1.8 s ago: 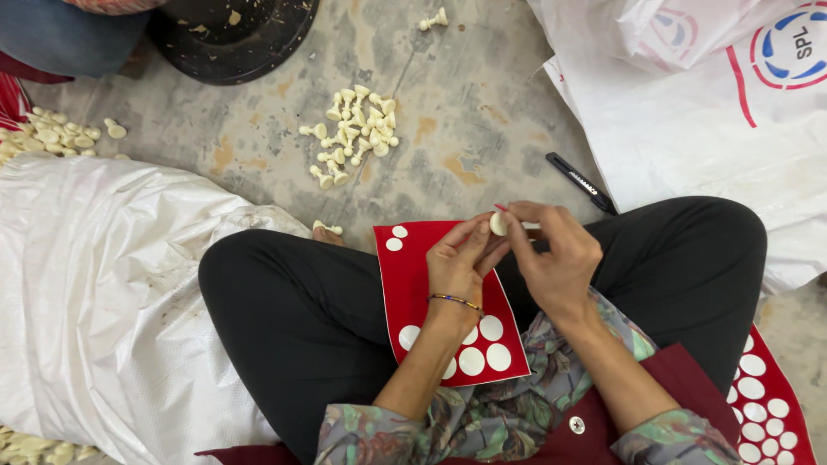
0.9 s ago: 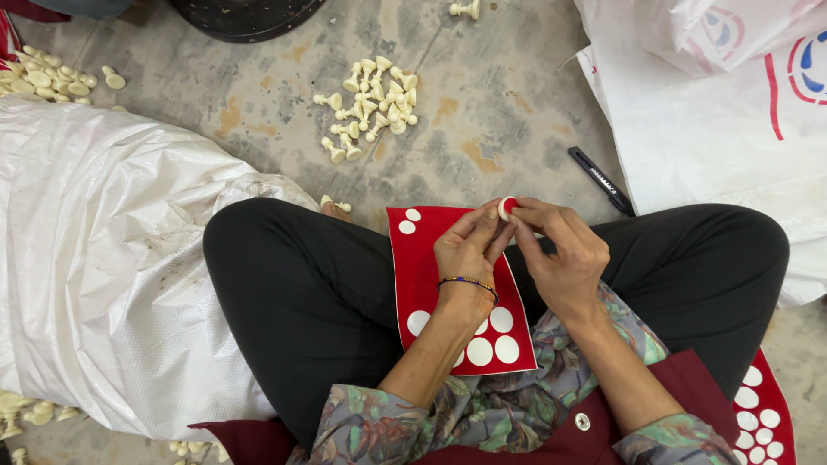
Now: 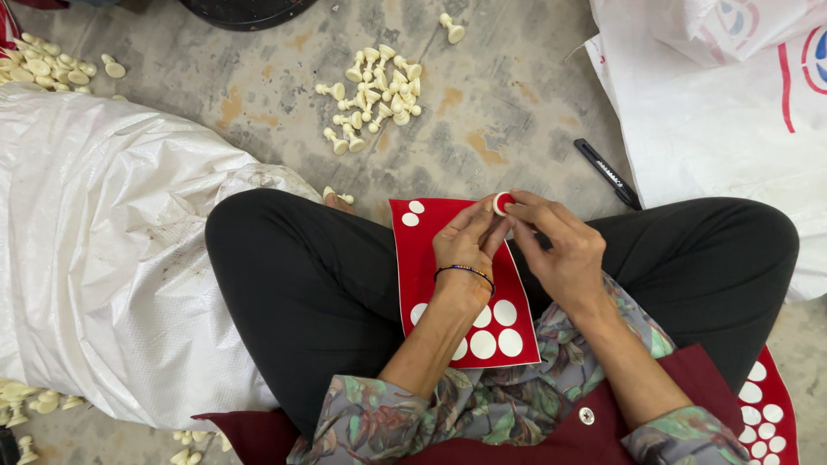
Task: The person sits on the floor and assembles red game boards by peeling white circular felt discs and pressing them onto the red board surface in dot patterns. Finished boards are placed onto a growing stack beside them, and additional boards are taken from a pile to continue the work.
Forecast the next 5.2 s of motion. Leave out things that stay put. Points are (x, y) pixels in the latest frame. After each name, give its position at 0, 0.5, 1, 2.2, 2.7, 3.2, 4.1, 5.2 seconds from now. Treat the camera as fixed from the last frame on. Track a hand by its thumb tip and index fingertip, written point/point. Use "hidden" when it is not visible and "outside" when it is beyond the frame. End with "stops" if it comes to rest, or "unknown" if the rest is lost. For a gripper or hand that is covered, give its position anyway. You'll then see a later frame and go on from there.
red felt sheet with white dots: (433, 282) (433, 282) (433, 282) (485, 263) (494, 277) (495, 298) (498, 299) (495, 319)
cream chess pawn: (503, 204) (514, 216) (528, 216) hidden hidden hidden hidden hidden
red felt disc: (505, 201) (516, 216) (531, 216) hidden hidden hidden hidden hidden
left hand: (485, 205)/(496, 198) (498, 213)/(510, 207) (507, 213)/(509, 201) (463, 194)/(457, 176) (496, 213)/(506, 197) (523, 245)/(529, 205) (520, 231)/(526, 217) (518, 258)/(530, 241)
right hand: (515, 219)/(513, 205) (520, 206)/(520, 210) (522, 226)/(528, 203) (508, 236)/(511, 190) (517, 226)/(508, 178) (537, 222)/(538, 206) (544, 211)/(550, 215) (542, 237)/(552, 237)

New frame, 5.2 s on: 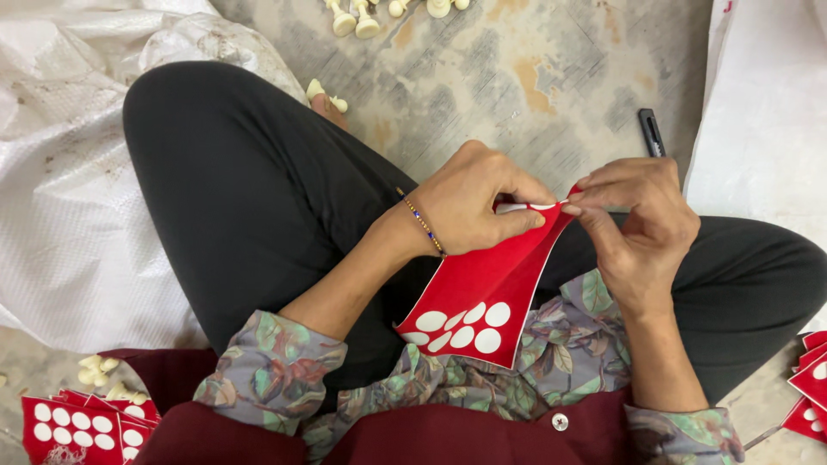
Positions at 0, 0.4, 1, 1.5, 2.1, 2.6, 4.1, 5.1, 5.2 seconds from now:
red felt sheet with white dots: (488, 278) (488, 277) (496, 292) (498, 305) (479, 295) (481, 263) stops
cream chess pawn: (326, 96) (326, 96) (326, 96) (326, 96) (326, 96) hidden (542, 171) (548, 178) (547, 179)
red felt disc: hidden hidden hidden hidden (573, 161) (485, 165) (544, 156) (542, 162) (540, 163)
left hand: (536, 218)/(556, 201) (531, 215)/(548, 200) (555, 169)/(558, 152) (563, 175)/(570, 163) (550, 164)/(556, 154) (339, 76)/(342, 54) (513, 167)/(515, 156) (514, 171)/(517, 165) (511, 172)/(517, 166)
right hand: (567, 198)/(580, 202) (577, 200)/(578, 205) (574, 182)/(586, 157) (582, 181)/(590, 168) (580, 166)/(576, 158) (503, 161)/(490, 159) (554, 157)/(565, 146) (558, 166)/(566, 154) (555, 168)/(563, 156)

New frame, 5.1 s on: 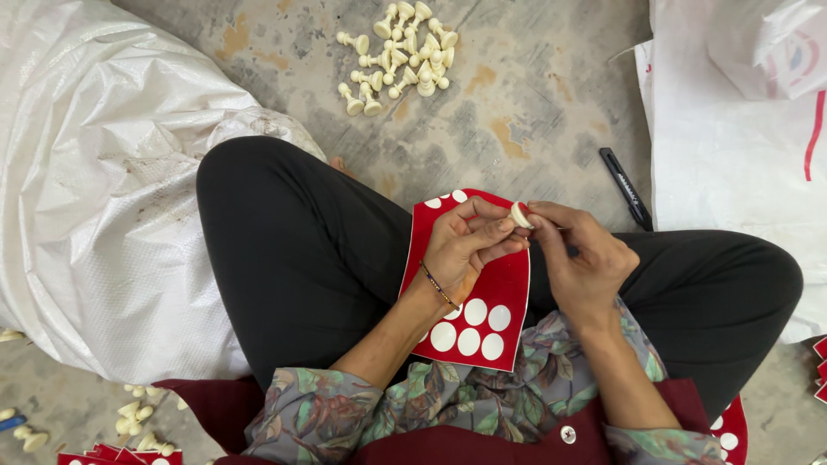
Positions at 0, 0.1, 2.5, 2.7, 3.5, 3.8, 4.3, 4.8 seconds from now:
right hand: (537, 212)/(542, 202) (535, 213)/(539, 203) (570, 324)/(555, 304) (574, 282)/(562, 269) (544, 328)/(549, 318) (540, 316)/(549, 309) (642, 385)/(622, 367) (529, 309)/(531, 296)

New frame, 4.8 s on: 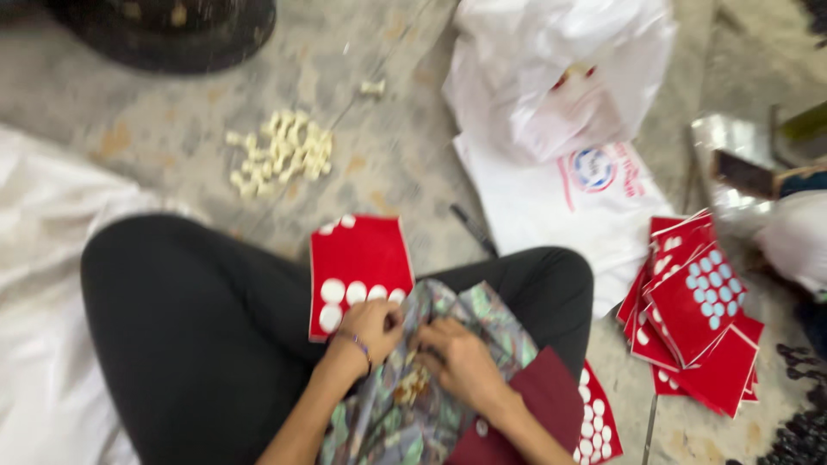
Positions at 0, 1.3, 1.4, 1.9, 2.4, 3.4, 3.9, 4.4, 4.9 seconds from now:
red felt sheet with white dots: (359, 274) (363, 278) (363, 280) (356, 286) (390, 282) (410, 340) (411, 345) (402, 342) (415, 351)
left hand: (401, 324)/(397, 323) (321, 233)/(313, 220) (326, 231)/(317, 219) (340, 280)/(308, 231) (335, 225)/(306, 189) (405, 284)/(408, 275) (397, 289)/(397, 271) (396, 282)/(398, 266) (372, 278)/(368, 265)

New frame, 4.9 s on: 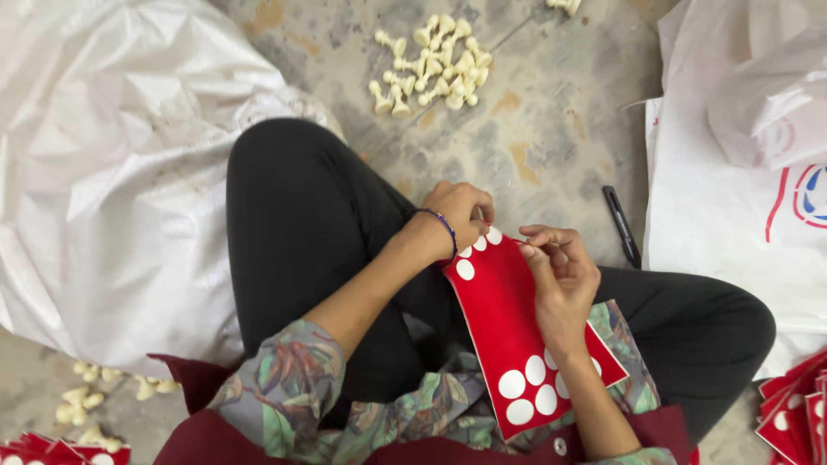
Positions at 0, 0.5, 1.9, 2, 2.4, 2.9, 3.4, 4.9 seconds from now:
cream chess pawn: (563, 5) (577, 5) (562, 217) (563, 219) (556, 224) (545, 231) (537, 237) (527, 232)
red felt disc: (519, 240) (504, 254) (541, 227) (543, 227) (543, 229) (541, 234) (533, 237) (532, 233)
left hand: (489, 226)/(488, 209) (586, 24)/outside (530, 204)/(547, 205) (533, 208)/(548, 207) (531, 215)/(545, 215) (524, 221)/(536, 222) (521, 221)/(532, 229) (526, 212)/(516, 217)
right hand: (523, 243)/(532, 238) (510, 257)/(513, 256) (551, 231)/(553, 229) (551, 230)/(553, 228) (551, 228)/(553, 225) (543, 233)/(566, 218) (549, 228)/(545, 227) (543, 230)/(529, 222)

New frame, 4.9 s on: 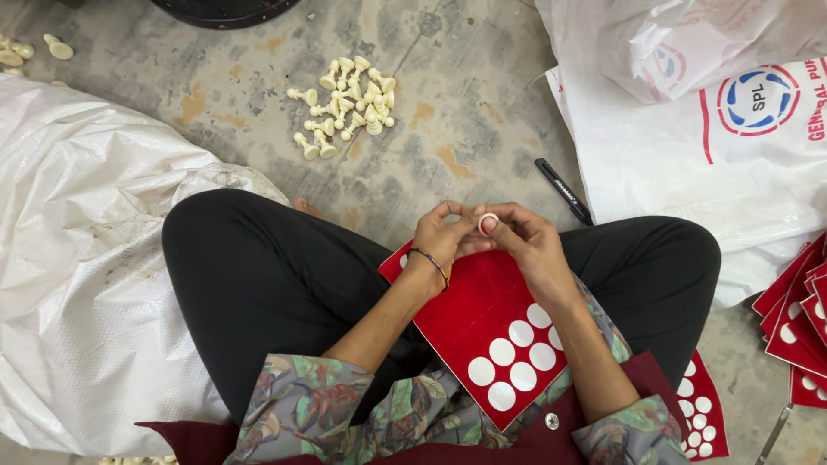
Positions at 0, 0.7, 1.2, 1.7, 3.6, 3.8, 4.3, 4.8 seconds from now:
red felt sheet with white dots: (483, 325) (483, 325) (483, 325) (483, 325) (516, 274) (507, 273) (483, 290) (459, 311)
cream chess pawn: (488, 225) (654, 134) (713, 165) (763, 191) hidden hidden hidden hidden
left hand: (478, 207)/(473, 214) (469, 231)/(470, 238) (487, 258)/(482, 257) (488, 272)/(482, 266) (397, 195)/(404, 186) (436, 195)/(455, 201) (465, 203)/(463, 205) (480, 222)/(489, 177)
right hand: (493, 220)/(481, 216) (775, 31)/(782, 20) (719, 135)/(778, 108) (751, 195)/(781, 180) (524, 212)/(543, 175) (541, 206)/(558, 167) (533, 219)/(537, 178) (479, 251)/(476, 200)

